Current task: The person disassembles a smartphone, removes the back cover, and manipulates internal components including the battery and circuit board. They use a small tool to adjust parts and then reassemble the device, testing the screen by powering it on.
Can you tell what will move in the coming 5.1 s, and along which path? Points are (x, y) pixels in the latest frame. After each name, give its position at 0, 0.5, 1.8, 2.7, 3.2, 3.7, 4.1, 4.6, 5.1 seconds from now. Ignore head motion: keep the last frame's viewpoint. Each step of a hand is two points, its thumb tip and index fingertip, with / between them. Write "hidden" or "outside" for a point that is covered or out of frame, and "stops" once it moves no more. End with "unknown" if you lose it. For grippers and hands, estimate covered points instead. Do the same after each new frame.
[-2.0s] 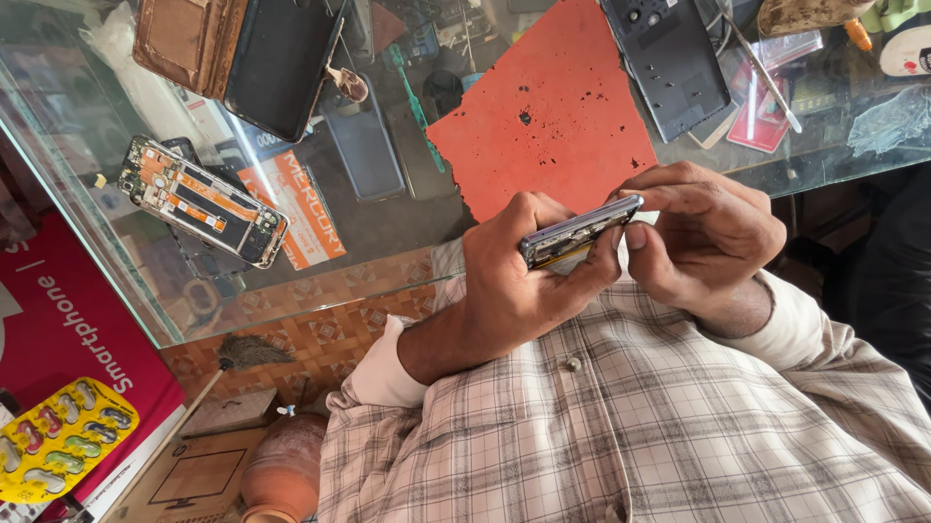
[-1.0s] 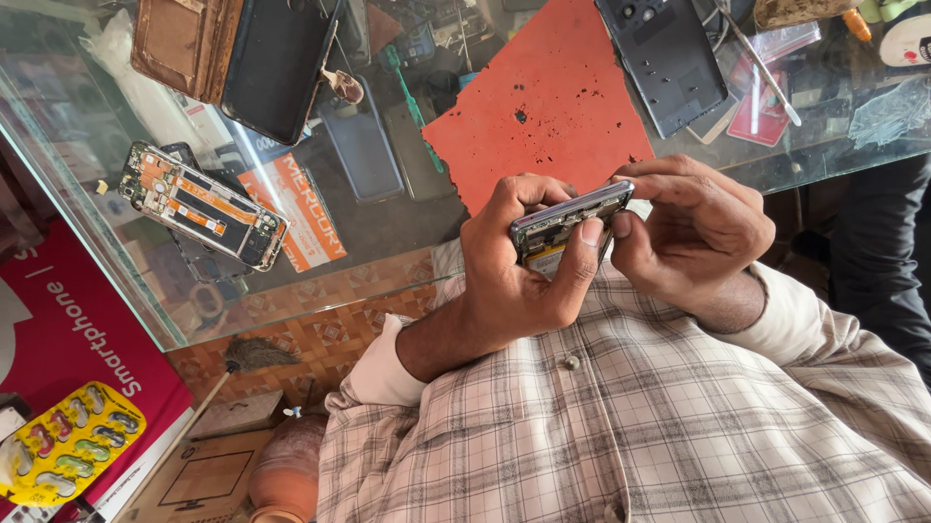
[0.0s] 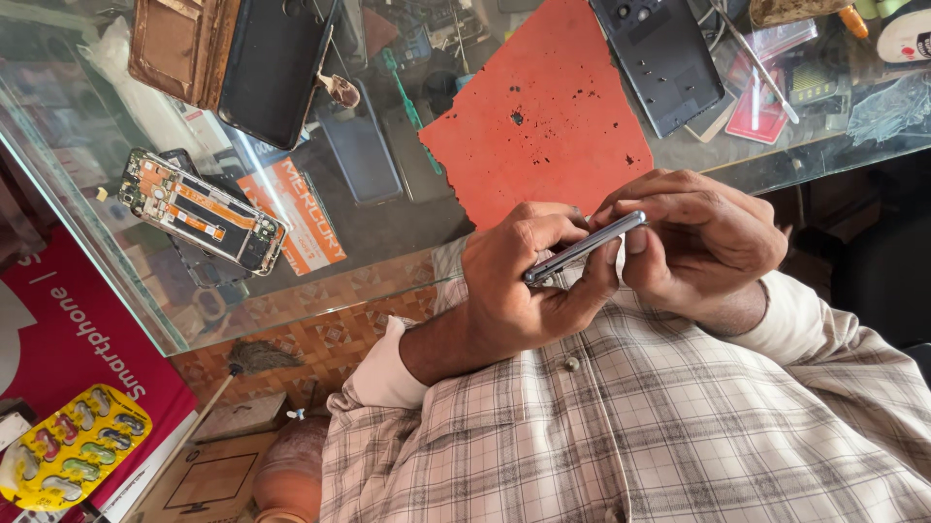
opened smartphone with yellow-edged battery: (583, 250) (582, 250) (577, 256) (585, 259) (585, 257) (583, 256) (580, 255) (562, 240) (561, 236)
left hand: (616, 247)/(571, 229) (613, 244)/(571, 230) (611, 250)/(572, 236) (618, 254)/(579, 237) (619, 251)/(577, 234) (618, 247)/(578, 233) (616, 247)/(573, 231) (605, 234)/(559, 213) (602, 231)/(555, 212)
right hand: (632, 211)/(631, 199) (630, 217)/(637, 211) (631, 228)/(631, 205) (629, 217)/(630, 207) (638, 221)/(636, 209) (634, 218)/(632, 205) (635, 220)/(628, 207) (617, 214)/(630, 208) (611, 209)/(632, 206)

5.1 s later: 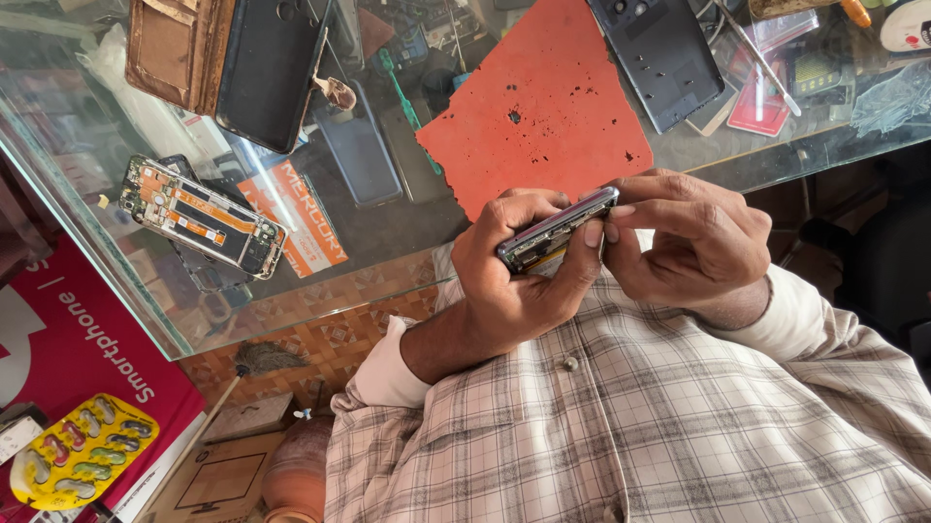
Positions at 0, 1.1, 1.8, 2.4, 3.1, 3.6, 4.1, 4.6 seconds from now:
opened smartphone with yellow-edged battery: (557, 234) (576, 249) (583, 250) (579, 246) (565, 216) (570, 207) (566, 209) (522, 154)
left hand: (598, 228)/(551, 211) (610, 240)/(567, 224) (616, 245)/(576, 228) (610, 237)/(576, 222) (572, 192)/(553, 180) (559, 184)/(556, 153) (534, 173)/(544, 168) (458, 167)/(439, 141)
right hand: (608, 207)/(629, 203) (627, 217)/(630, 201) (629, 217)/(639, 205) (623, 226)/(628, 214) (607, 183)/(614, 166) (607, 171)/(610, 148) (594, 162)/(607, 157) (546, 211)/(547, 103)

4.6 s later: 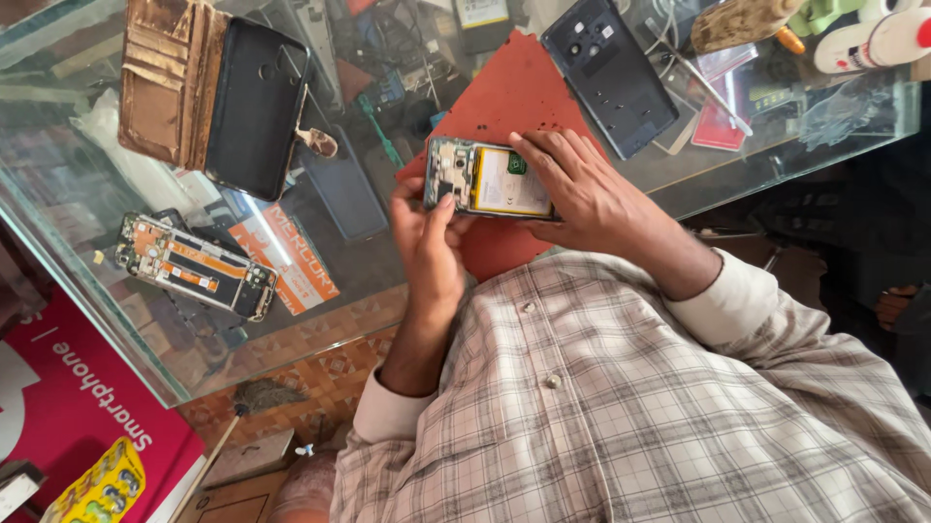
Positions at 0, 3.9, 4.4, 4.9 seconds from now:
silver phone back frame with camera lenses: hidden hidden (512, 233) (490, 176)
left hand: (439, 196)/(419, 173) (463, 262)/(396, 177) (469, 234)/(475, 205) (474, 217)/(471, 200)

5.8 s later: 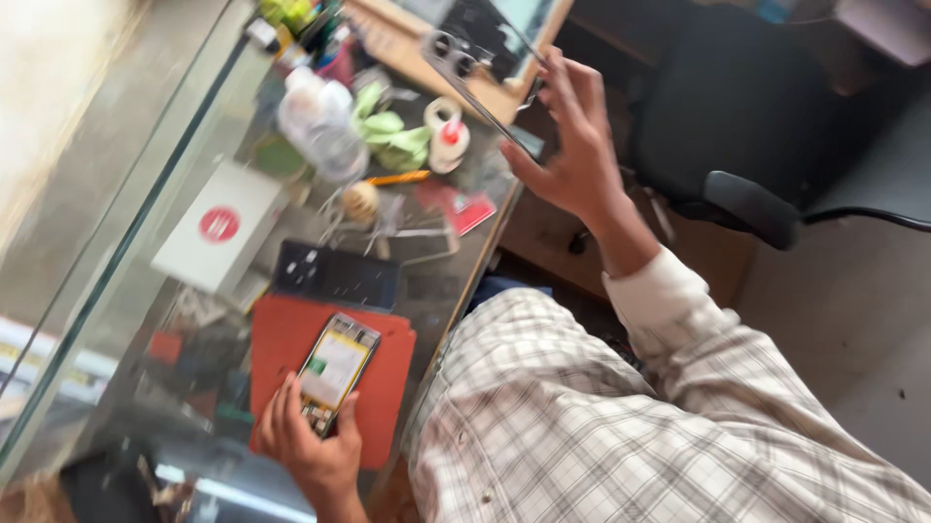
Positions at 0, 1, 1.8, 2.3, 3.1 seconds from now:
opened smartphone with yellow-edged battery: (333, 370) (264, 436) (240, 431) stops
red work mat: (329, 378) (329, 378) (329, 378) (329, 378) (329, 330)
left hand: (359, 393)/(296, 381) (294, 439)/(237, 456) (363, 486)/(362, 494) (319, 495)/(305, 502) (317, 504)/(300, 516)
right hand: (505, 149)/(548, 55) (393, 175)/(395, 172) (366, 438)/(355, 429) (334, 425)/(327, 425) (371, 297)/(383, 305)

